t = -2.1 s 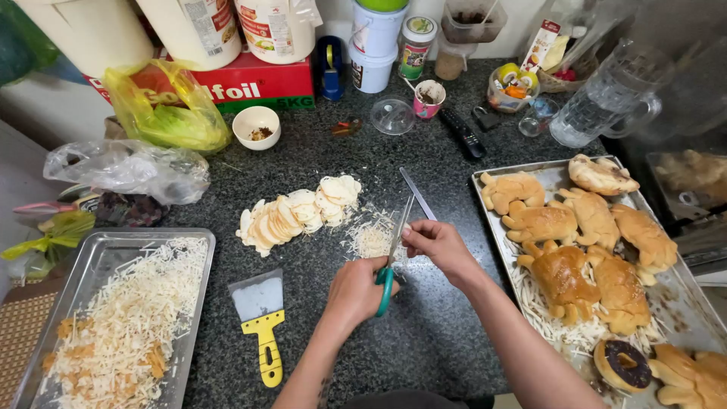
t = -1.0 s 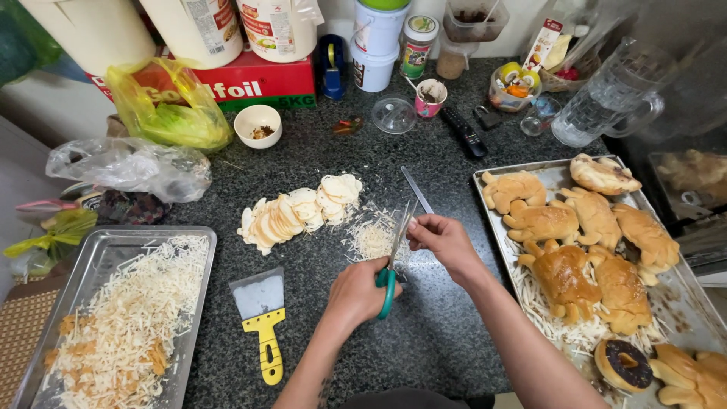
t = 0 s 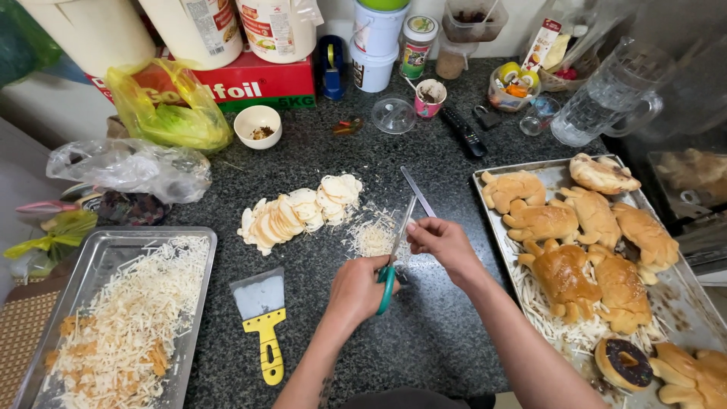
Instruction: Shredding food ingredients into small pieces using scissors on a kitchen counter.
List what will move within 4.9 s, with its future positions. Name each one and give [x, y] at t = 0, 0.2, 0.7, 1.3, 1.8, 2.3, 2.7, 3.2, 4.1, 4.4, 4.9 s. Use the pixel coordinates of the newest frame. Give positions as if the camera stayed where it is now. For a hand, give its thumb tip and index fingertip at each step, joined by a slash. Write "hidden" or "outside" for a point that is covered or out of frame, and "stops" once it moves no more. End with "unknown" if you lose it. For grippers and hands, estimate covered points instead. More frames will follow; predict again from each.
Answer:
left hand: [398, 285]/[391, 283] [395, 285]/[389, 275] [399, 286]/[393, 273] [399, 285]/[390, 282] [394, 283]/[388, 271] [397, 287]/[391, 277] [399, 287]/[398, 274] [399, 286]/[392, 270] [402, 285]/[396, 278] [398, 285]/[388, 264] [402, 288]/[392, 266]

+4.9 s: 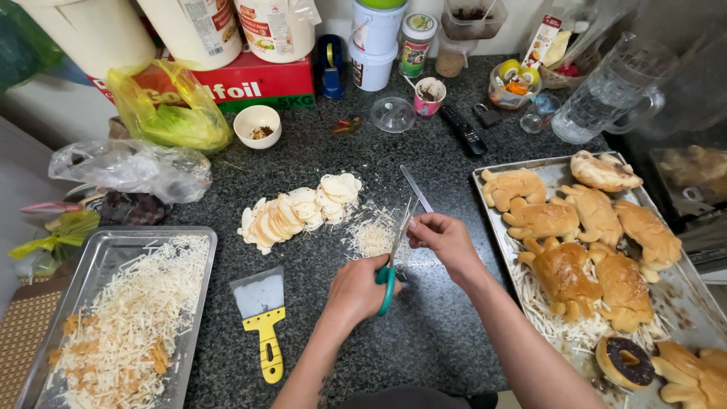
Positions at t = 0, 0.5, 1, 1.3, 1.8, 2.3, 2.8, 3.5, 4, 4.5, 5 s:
left hand: [402, 286]/[393, 264] [400, 285]/[393, 279] [401, 283]/[393, 276] [400, 285]/[393, 272] [398, 286]/[395, 279] [399, 281]/[392, 273] [400, 283]/[393, 266] [401, 282]/[395, 278] [399, 281]/[394, 264] [400, 285]/[397, 275] [401, 284]/[394, 269]

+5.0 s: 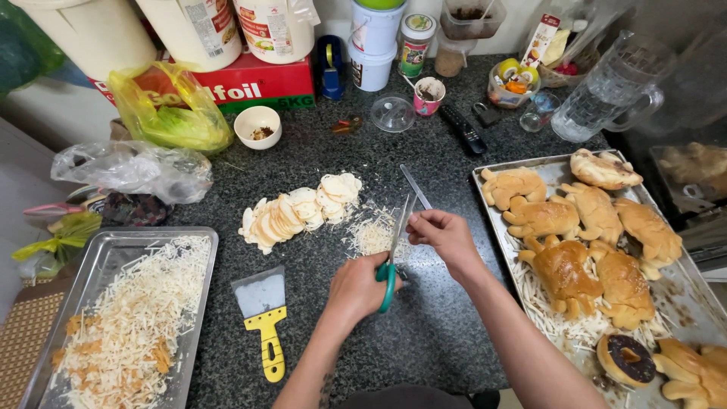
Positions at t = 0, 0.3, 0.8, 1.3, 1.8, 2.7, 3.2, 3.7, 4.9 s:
green-handled scissors: [391, 258] [392, 259] [394, 261] [394, 261] [394, 261] [397, 260] [396, 260] [382, 269] [343, 261]
left hand: [402, 282]/[394, 267] [399, 283]/[394, 274] [402, 283]/[399, 274] [401, 285]/[391, 264] [400, 285]/[394, 279] [406, 281]/[398, 268] [402, 286]/[397, 281] [392, 298]/[385, 293] [324, 286]/[324, 257]
right hand: [413, 217]/[411, 220] [410, 219]/[409, 221] [412, 222]/[412, 223] [413, 221]/[411, 222] [412, 223]/[411, 224] [416, 220]/[414, 221] [414, 222]/[412, 223] [410, 234]/[407, 239] [408, 247]/[413, 228]

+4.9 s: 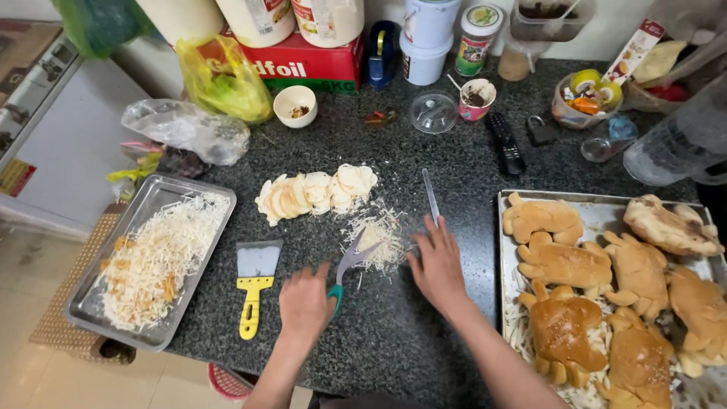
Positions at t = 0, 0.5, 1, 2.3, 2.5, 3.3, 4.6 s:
green-handled scissors: [343, 270] [331, 272] [350, 285] [349, 264] [367, 254] [385, 237] [383, 239]
stack of round white food slices: [359, 180] [359, 180] [392, 181] [422, 180] [422, 203] [413, 199] [410, 204]
left hand: [324, 296]/[324, 267] [339, 288]/[338, 276] [368, 303]/[366, 285] [361, 280]/[361, 265] [376, 273]/[370, 255] [388, 261]/[386, 245] [386, 263]/[381, 245]
right hand: [408, 256]/[413, 237] [414, 246]/[420, 225] [391, 206]/[393, 184] [419, 198]/[418, 193] [424, 210]/[415, 207] [403, 202]/[400, 204] [401, 205]/[397, 208]

